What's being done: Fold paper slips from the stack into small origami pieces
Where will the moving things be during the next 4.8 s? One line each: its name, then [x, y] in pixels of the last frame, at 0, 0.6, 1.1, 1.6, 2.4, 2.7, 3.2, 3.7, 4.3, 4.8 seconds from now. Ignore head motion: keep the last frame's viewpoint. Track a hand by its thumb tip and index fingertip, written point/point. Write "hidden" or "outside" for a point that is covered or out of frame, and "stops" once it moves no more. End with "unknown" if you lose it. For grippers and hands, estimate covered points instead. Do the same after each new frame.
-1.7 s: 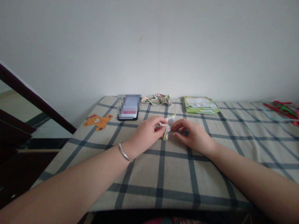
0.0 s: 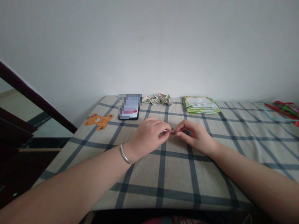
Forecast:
left hand: [169, 132]/[169, 133] [170, 132]/[169, 135] [169, 130]/[169, 134] [170, 134]/[171, 136] [169, 132]/[169, 135] [170, 131]/[171, 134] [166, 125]/[171, 124] [166, 125]/[168, 121] [164, 124]/[169, 123] [172, 134]/[171, 123]
right hand: [177, 131]/[176, 134] [176, 132]/[175, 134] [177, 133]/[176, 134] [177, 136]/[176, 137] [180, 136]/[178, 136] [180, 134]/[178, 134] [182, 125]/[183, 126] [179, 126]/[181, 123] [175, 131]/[176, 129] [175, 131]/[176, 129]

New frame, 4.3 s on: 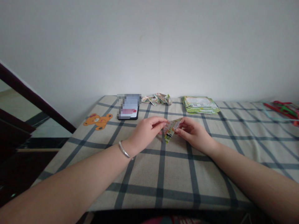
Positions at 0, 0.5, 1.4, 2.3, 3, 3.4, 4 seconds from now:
folded green and white paper slip: [171, 128] [173, 127] [172, 127] [170, 131] [168, 134] stops
left hand: [164, 124]/[168, 123] [171, 134]/[171, 123] [171, 134]/[171, 126] [167, 131]/[172, 125] [165, 132]/[171, 129] [164, 134]/[170, 131] [163, 133]/[169, 132]
right hand: [175, 130]/[175, 129] [175, 130]/[175, 128] [176, 131]/[174, 126] [177, 130]/[177, 130] [176, 132]/[174, 133] [176, 133]/[173, 134] [175, 137]/[169, 135]

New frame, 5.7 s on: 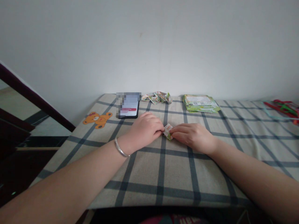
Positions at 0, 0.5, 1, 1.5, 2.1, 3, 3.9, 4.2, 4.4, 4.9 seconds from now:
left hand: [162, 132]/[163, 133] [163, 132]/[163, 134] [162, 132]/[163, 134] [161, 134]/[162, 134] [162, 134]/[164, 134] [164, 130]/[165, 129] [165, 128]/[165, 130] [167, 128]/[167, 128] [167, 128]/[167, 124] [170, 128]/[168, 128]
right hand: [175, 138]/[172, 138] [177, 140]/[171, 140] [177, 140]/[171, 143] [178, 139]/[173, 141] [171, 139]/[166, 132] [176, 134]/[173, 132] [174, 134]/[177, 136] [176, 134]/[179, 134] [176, 132]/[180, 133] [175, 132]/[177, 131]

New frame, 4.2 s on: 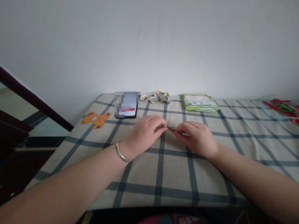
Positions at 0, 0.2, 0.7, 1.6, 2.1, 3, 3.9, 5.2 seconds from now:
folded green and white paper slip: [171, 128] [171, 127] [170, 128] [171, 129] [171, 128] [171, 129] [168, 134] [169, 133]
left hand: [166, 128]/[166, 128] [165, 128]/[166, 124] [169, 128]/[167, 128] [168, 127]/[166, 133] [168, 132]/[164, 132] [166, 131]/[169, 130] [164, 138]/[161, 136] [164, 133]/[162, 134]
right hand: [175, 134]/[178, 134] [175, 132]/[179, 133] [174, 132]/[175, 131] [174, 132]/[175, 133] [177, 127]/[178, 129] [176, 131]/[175, 131] [175, 138]/[174, 137] [176, 135]/[176, 135]

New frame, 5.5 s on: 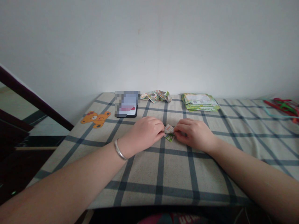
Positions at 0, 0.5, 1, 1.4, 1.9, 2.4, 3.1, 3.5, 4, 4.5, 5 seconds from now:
left hand: [165, 135]/[162, 132] [165, 132]/[162, 133] [166, 132]/[162, 135] [166, 129]/[161, 134] [166, 130]/[161, 134] [167, 134]/[163, 136] [166, 136]/[162, 136] [166, 136]/[161, 138] [167, 136]/[165, 139] [167, 135]/[165, 136] [168, 134]/[169, 129]
right hand: [176, 132]/[177, 134] [175, 131]/[178, 133] [176, 130]/[182, 134] [172, 128]/[179, 133] [171, 132]/[173, 132] [172, 132]/[172, 136] [176, 132]/[173, 134] [176, 135]/[172, 137] [177, 132]/[174, 131] stops

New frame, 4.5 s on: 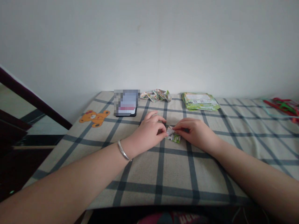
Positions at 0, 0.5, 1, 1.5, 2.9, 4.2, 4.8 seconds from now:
left hand: [166, 134]/[165, 136] [167, 134]/[169, 128] [170, 137]/[170, 129] [170, 138]/[167, 131] [168, 137]/[168, 135] [163, 142]/[167, 139] [163, 142]/[168, 141]
right hand: [177, 130]/[172, 132] [178, 131]/[174, 130] [174, 130]/[175, 130] [173, 129]/[177, 131] [177, 131]/[173, 131] [179, 136]/[174, 137] [179, 135]/[175, 136]

